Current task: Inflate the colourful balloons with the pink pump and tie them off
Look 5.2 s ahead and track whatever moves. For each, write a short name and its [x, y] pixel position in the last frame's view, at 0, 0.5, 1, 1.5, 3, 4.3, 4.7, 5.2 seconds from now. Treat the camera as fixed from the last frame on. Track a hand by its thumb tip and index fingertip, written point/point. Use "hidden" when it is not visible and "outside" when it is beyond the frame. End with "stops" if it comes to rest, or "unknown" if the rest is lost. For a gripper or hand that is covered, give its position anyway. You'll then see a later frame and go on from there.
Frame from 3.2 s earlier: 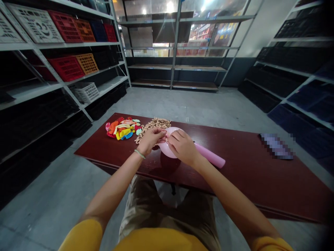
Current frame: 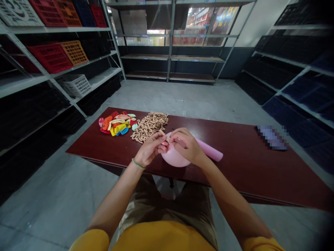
pink balloon: [176, 151] [181, 152] [175, 143] [169, 140] [171, 144] [173, 145] stops
small tan balloon clip: hidden [169, 136] [169, 138] [167, 139] [165, 137] [168, 139] [170, 142] [169, 143]
right hand: [174, 142]/[171, 144] [176, 139]/[170, 137] [180, 135]/[174, 137] [169, 140]/[169, 142] [168, 141]/[167, 142] [172, 137]/[171, 141] [173, 140]/[170, 143] [171, 142]/[171, 144]

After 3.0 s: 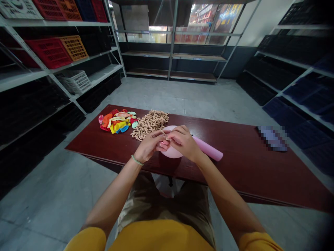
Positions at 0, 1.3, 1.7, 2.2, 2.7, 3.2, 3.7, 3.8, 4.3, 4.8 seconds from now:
small tan balloon clip: [165, 136] [169, 138] [171, 141] [170, 141] [169, 138] [168, 140] [164, 140] [164, 140] [165, 138] [167, 138]
left hand: [168, 136]/[169, 134] [170, 137]/[168, 137] [169, 138]/[167, 139] [170, 140]/[168, 139] [168, 141]/[170, 138] [166, 141]/[167, 139] [164, 141]/[163, 140] [166, 141]/[164, 140] [165, 137]/[165, 135] [167, 139]/[167, 136]

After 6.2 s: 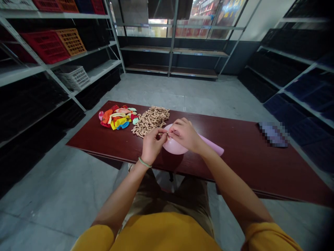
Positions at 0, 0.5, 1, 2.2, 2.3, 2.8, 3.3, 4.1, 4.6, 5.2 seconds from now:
pink balloon: [175, 140] [175, 138] [174, 138] [171, 131] [172, 128] [179, 111] [178, 123] [177, 125] [171, 102] [190, 94]
small tan balloon clip: [168, 135] [166, 135] [165, 136] [166, 135] [165, 131] [176, 127] [169, 125] [168, 128] [181, 118] hidden
left hand: [166, 134]/[167, 133] [165, 135]/[166, 133] [164, 130]/[163, 130] [159, 127]/[159, 127] [157, 125]/[157, 126] [172, 122]/[172, 123] [166, 119]/[166, 121] [162, 120]/[162, 122] [172, 126]/[172, 121] [140, 124]/[142, 122]
right hand: [168, 133]/[170, 134] [168, 133]/[168, 133] [169, 135]/[172, 137] [174, 138]/[173, 139] [176, 135]/[176, 131] [187, 116]/[192, 110] [175, 127]/[182, 114] [177, 134]/[175, 134] [188, 116]/[188, 116] [196, 102]/[198, 100]

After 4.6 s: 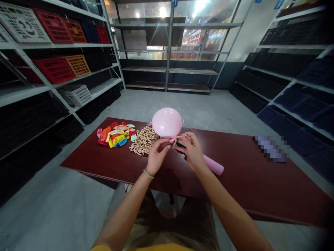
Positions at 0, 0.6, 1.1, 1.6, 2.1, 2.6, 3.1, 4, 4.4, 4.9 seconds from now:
pink balloon: [167, 123] [186, 112] hidden hidden hidden hidden hidden hidden hidden hidden
blue balloon: [123, 142] [123, 142] [123, 142] [121, 145] [135, 141] [171, 149] [161, 150] [149, 146] [148, 147] [140, 142]
pink hand pump with black nozzle: [207, 162] [207, 162] [207, 162] [207, 162] [207, 162] [207, 162] [197, 155] [176, 169] [175, 169] [166, 165]
left hand: [170, 146]/[169, 140] [137, 143]/[140, 141] [118, 144]/[119, 141] [118, 146]/[119, 145] [134, 148]/[137, 145] [176, 157]/[176, 160] [160, 146]/[165, 147] [147, 142]/[152, 141] [146, 142]/[151, 141] [146, 140]/[150, 145]
right hand: [184, 136]/[185, 136] [192, 120]/[193, 117] [161, 125]/[161, 122] [125, 142]/[121, 142] [138, 136]/[134, 136] [172, 141]/[166, 142] [197, 161]/[195, 147] [179, 176]/[176, 159] [177, 177]/[175, 159] [167, 172]/[168, 155]

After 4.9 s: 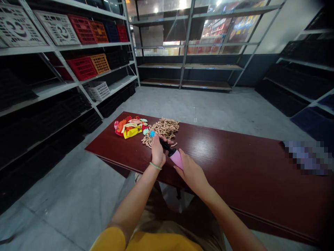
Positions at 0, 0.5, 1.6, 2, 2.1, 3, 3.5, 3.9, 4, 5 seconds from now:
blue balloon: [152, 134] [137, 116] [149, 127] [143, 124] [140, 124] [141, 126] [136, 121] [143, 128] stops
pink hand pump with black nozzle: [176, 158] [184, 168] [187, 177] [185, 178] [188, 181] [188, 176] [187, 176] [179, 164] [178, 164] [195, 180]
left hand: [158, 133]/[162, 138] [148, 118]/[151, 124] [159, 132]/[160, 138] [153, 131]/[155, 136] [150, 129]/[152, 134] [153, 130]/[156, 135] [150, 129]/[152, 134] [157, 136]/[159, 141] stops
right hand: [177, 166]/[178, 149] [189, 181]/[188, 159] [195, 190]/[193, 169] [194, 194]/[192, 171] [198, 197]/[196, 174] [195, 189]/[193, 169] [196, 191]/[194, 170] [187, 177]/[185, 159] [186, 178]/[184, 160] [203, 194]/[199, 172]

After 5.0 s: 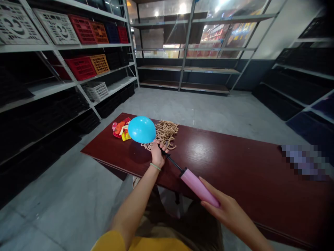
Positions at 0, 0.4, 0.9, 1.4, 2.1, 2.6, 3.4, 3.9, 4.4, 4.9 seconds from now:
blue balloon: [142, 130] [139, 129] [140, 129] [137, 125] [133, 120] [131, 125] [135, 123] [147, 117] [164, 114] [180, 119]
pink hand pump with black nozzle: [194, 183] [172, 166] [183, 171] [189, 152] [183, 144] [178, 145] [183, 146] [216, 154] [216, 152] [224, 156]
right hand: [203, 199]/[199, 176] [179, 179]/[179, 161] [191, 184]/[190, 165] [199, 161]/[198, 148] [190, 151]/[189, 142] [184, 153]/[185, 143] [190, 153]/[189, 142] [223, 164]/[224, 151] [218, 160]/[219, 147] [196, 141]/[192, 141]

